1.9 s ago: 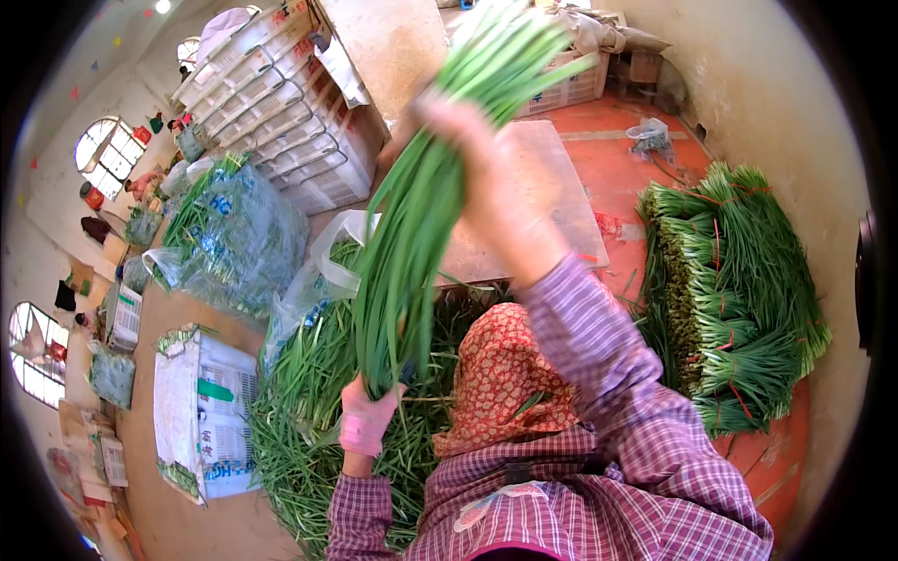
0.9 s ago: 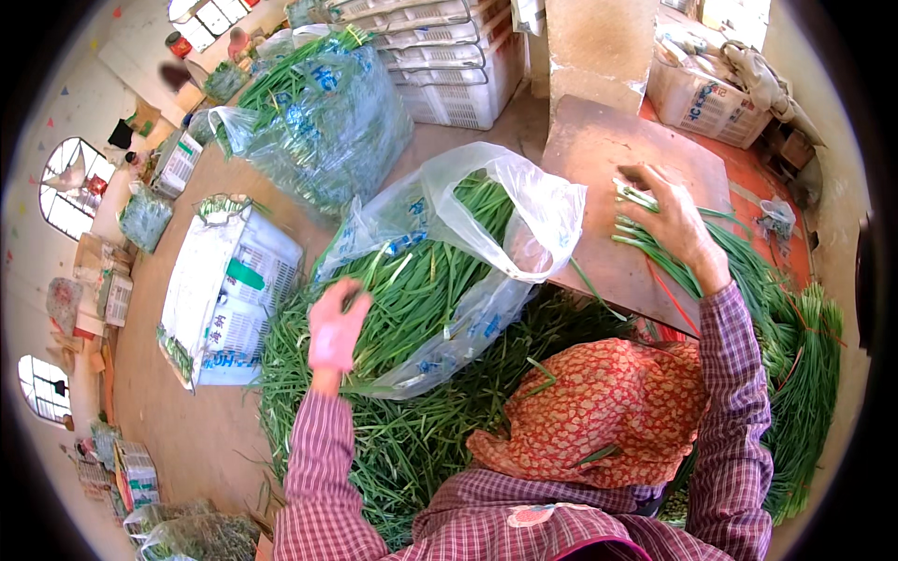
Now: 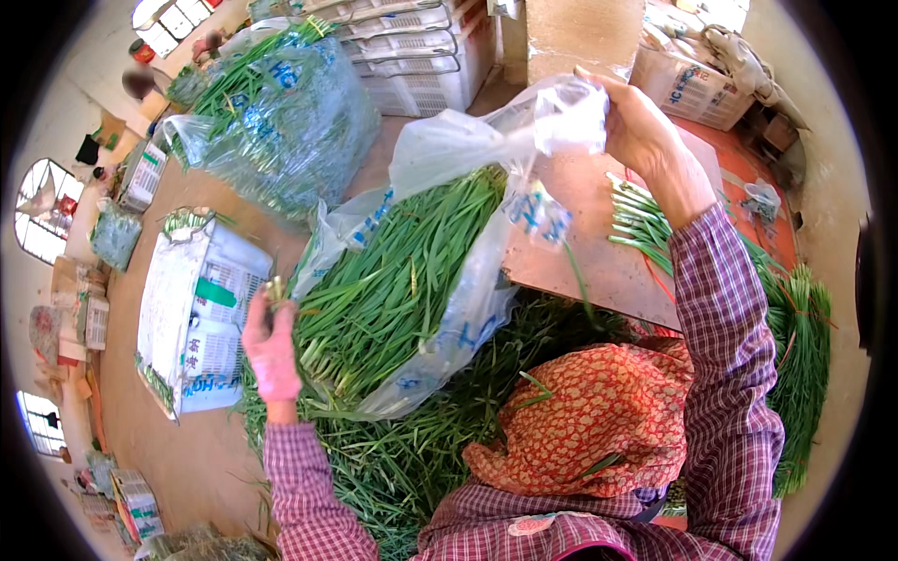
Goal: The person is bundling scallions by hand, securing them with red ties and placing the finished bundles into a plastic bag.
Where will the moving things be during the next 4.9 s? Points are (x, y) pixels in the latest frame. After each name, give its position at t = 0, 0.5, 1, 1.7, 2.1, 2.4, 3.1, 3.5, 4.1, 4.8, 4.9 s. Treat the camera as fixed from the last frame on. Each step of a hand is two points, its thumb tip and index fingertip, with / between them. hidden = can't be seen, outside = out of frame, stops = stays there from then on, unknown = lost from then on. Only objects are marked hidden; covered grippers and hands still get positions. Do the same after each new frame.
clear plastic bag with blue print: (449, 224) (473, 180) (487, 147) (495, 153) (499, 155) (504, 171) (430, 226) (452, 248) stops
thick bunch of untrimmed scallions: hidden hidden hidden hidden hidden (446, 246) (347, 320) (355, 297) (401, 346) (414, 383) (409, 387)
left hand: (289, 308)/(275, 285) (460, 205)/(447, 192) (510, 196)/(499, 190) (513, 193)/(498, 197) (513, 193)/(510, 192) (483, 230)/(467, 203) (330, 326)/(312, 277) (389, 314)/(352, 257) (368, 291)/(374, 269) (475, 271)/(470, 237) (465, 269)/(456, 236)
right hand: (580, 71)/(560, 76) (632, 93)/(604, 88) (638, 80)/(608, 75) (622, 81)/(596, 78) (607, 82)/(589, 83) (622, 90)/(613, 94) (513, 229)/(547, 121) (352, 356)/(352, 227) (379, 383)/(369, 333) (393, 413)/(382, 365) (390, 417)/(379, 369)

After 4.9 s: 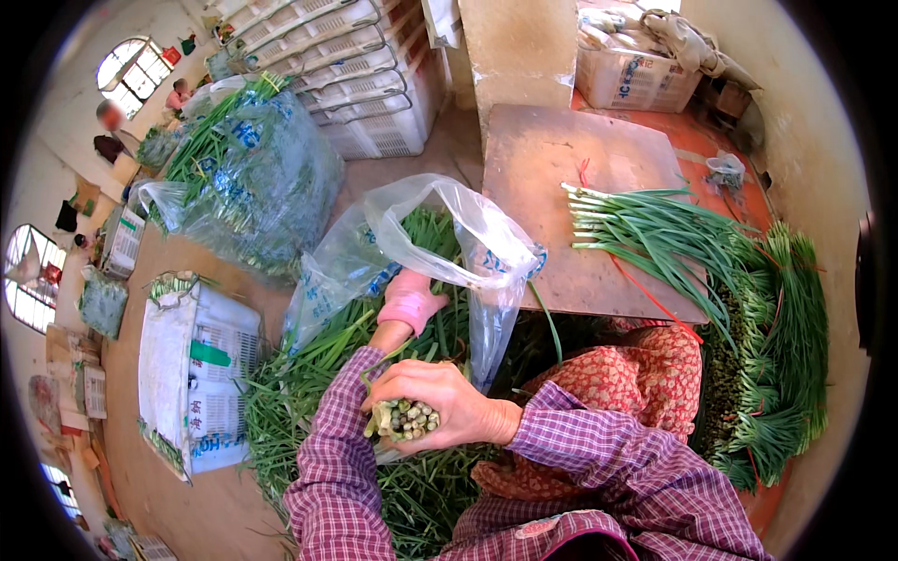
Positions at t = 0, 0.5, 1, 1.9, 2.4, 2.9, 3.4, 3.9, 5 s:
clear plastic bag with blue print: (421, 269) (421, 269) (421, 269) (385, 312) (469, 323) stops
thick bunch of untrimmed scallions: (404, 415) (425, 351) (417, 360) (427, 388) (649, 505) (452, 431) (425, 420) (412, 433) (336, 438)
left hand: (445, 299)/(432, 270) (375, 332)/(382, 320) (386, 362)/(391, 339) (281, 209)/(292, 149) (93, 382)/(144, 98) (439, 459)/(443, 413) (444, 458)/(440, 425) (461, 489)/(462, 451) (365, 507)/(358, 474)
right hand: (392, 445)/(373, 403) (405, 390)/(402, 339) (411, 402)/(397, 353) (431, 414)/(427, 366) unknown

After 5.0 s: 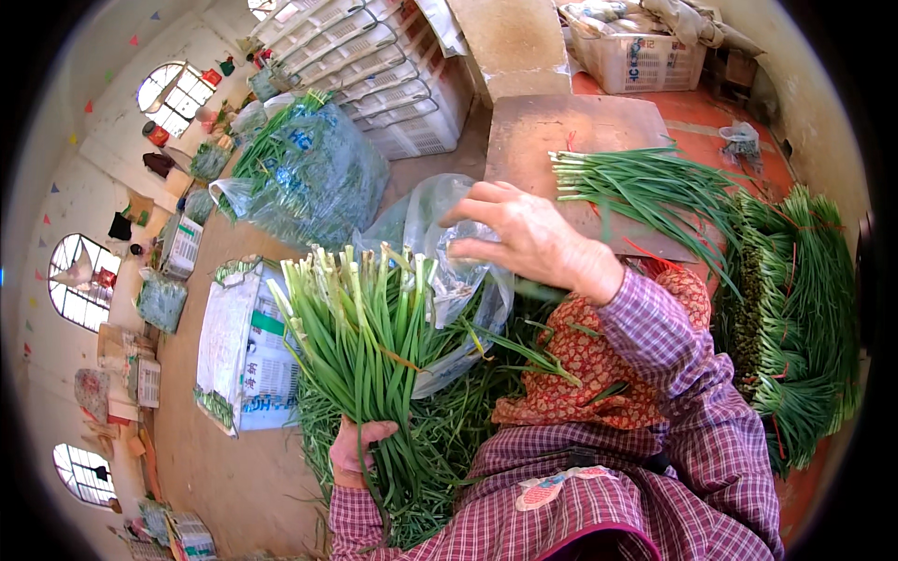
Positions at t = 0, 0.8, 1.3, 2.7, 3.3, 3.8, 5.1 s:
thick bunch of untrimmed scallions: (368, 365) (371, 367) (371, 364) (373, 363) (362, 368) (318, 395) (365, 340)
left hand: (385, 430)/(384, 400) (387, 441)/(392, 406) (384, 435)/(397, 408) (384, 439)/(397, 401) (378, 441)/(401, 414) (351, 462)/(367, 428) (391, 415)/(413, 395)
right hand: (456, 255)/(458, 223) (438, 288)/(448, 267) (445, 273)/(450, 270) (470, 198)/(467, 197) (448, 337)/(451, 315) (552, 257)/(536, 241) (417, 329)/(423, 325)

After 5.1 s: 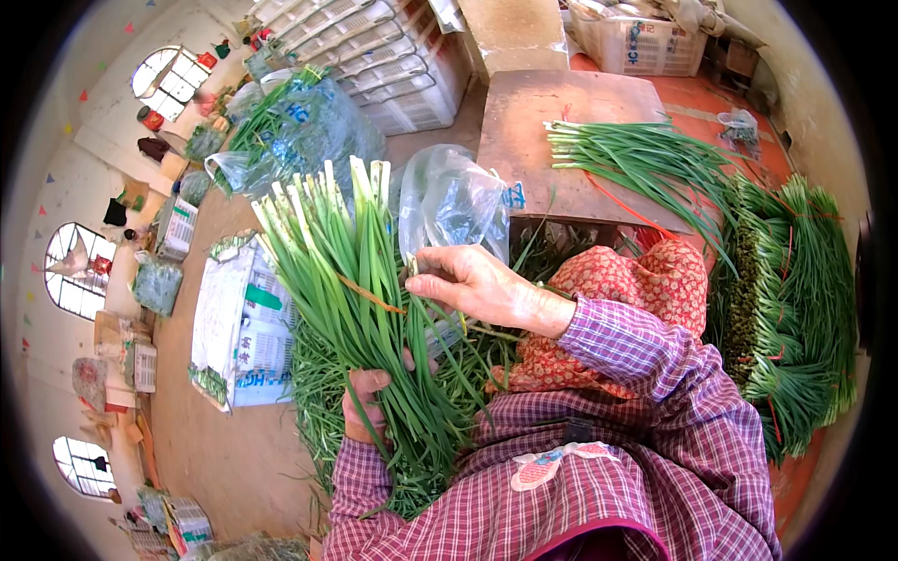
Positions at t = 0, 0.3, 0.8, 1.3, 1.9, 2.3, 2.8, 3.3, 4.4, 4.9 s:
thick bunch of untrimmed scallions: (358, 302) (361, 315) (354, 316) (339, 314) (342, 314) (385, 329) (337, 327) (371, 315) (382, 315) (373, 325)
left hand: (384, 378)/(405, 358) (395, 389)/(421, 365) (384, 392)/(400, 356) (368, 389)/(386, 350) (372, 389)/(394, 356) (397, 413)/(423, 370) (364, 390)/(376, 360) (400, 381)/(405, 347) (419, 376)/(404, 353) (403, 383)/(389, 361)
right hand: (410, 285)/(416, 284) (412, 284)/(417, 280) (424, 298)/(414, 256) (450, 252)/(448, 246) (462, 313)/(448, 299) (451, 300)/(445, 292) (536, 193)/(533, 180) (391, 299)/(405, 286) (395, 258)/(418, 234) (540, 87)/(527, 96)

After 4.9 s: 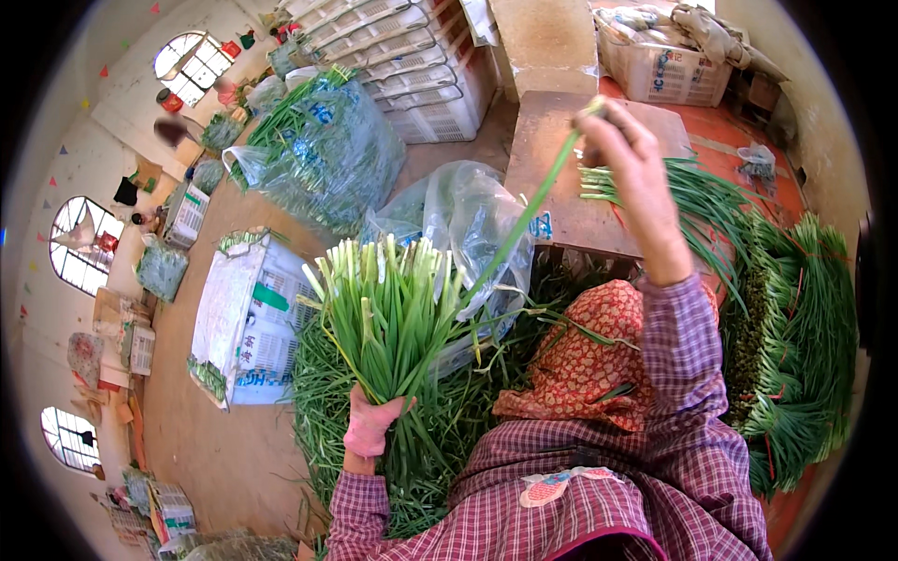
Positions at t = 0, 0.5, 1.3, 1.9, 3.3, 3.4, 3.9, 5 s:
thick bunch of untrimmed scallions: (386, 339) (395, 335) (381, 331) (393, 317) (384, 302) (385, 301) (366, 305) (373, 294)
left hand: (413, 401)/(399, 377) (416, 397)/(406, 375) (393, 394)/(384, 367) (399, 380)/(385, 342) (375, 345)/(358, 284) (374, 343)/(361, 285) (348, 353)/(330, 299) (343, 331)/(333, 287)
right hand: (587, 119)/(570, 126) (422, 258)/(436, 222) (688, 76)/(675, 75) (415, 251)/(407, 227) (443, 247)/(437, 214) (449, 246)/(452, 221) (533, 269)/(512, 246) (464, 263)/(470, 246)

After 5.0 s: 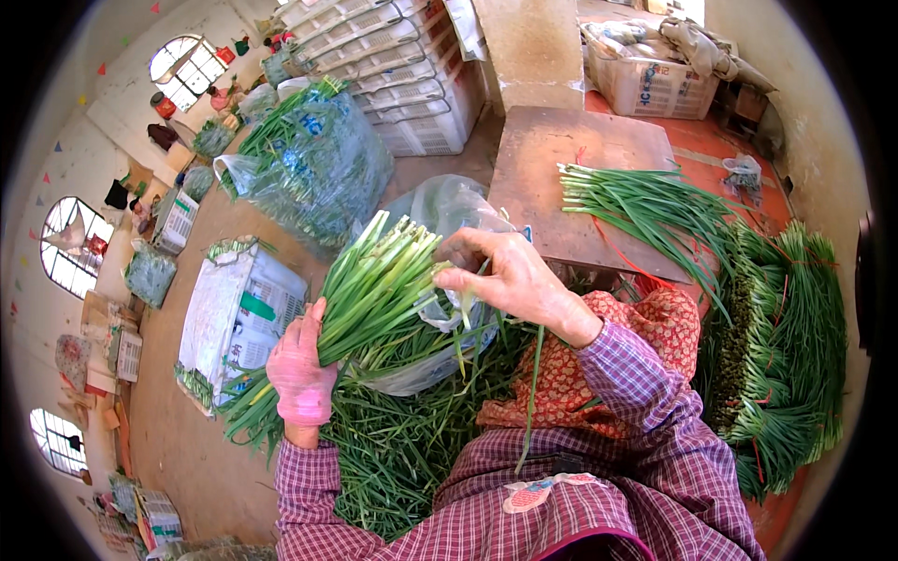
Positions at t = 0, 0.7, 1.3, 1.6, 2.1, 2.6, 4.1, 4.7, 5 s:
thick bunch of untrimmed scallions: (358, 306) (356, 311) (353, 317) (363, 322) (333, 309) (346, 330) (399, 347) (389, 350) (369, 347)
left hand: (328, 342)/(318, 299) (314, 342)/(308, 304) (300, 344)/(309, 309) (308, 347)/(324, 307) (308, 352)/(286, 314) (357, 393)/(350, 361) (418, 404)/(413, 378) (399, 416)/(397, 391) (381, 410)/(380, 399)
right hand: (445, 276)/(451, 260) (497, 239)/(506, 231) (444, 246)/(463, 232) (425, 274)/(443, 264) (428, 338)/(424, 312) (468, 311)/(467, 263) (418, 302)/(416, 291) (578, 137)/(567, 139) (553, 257)/(552, 238)

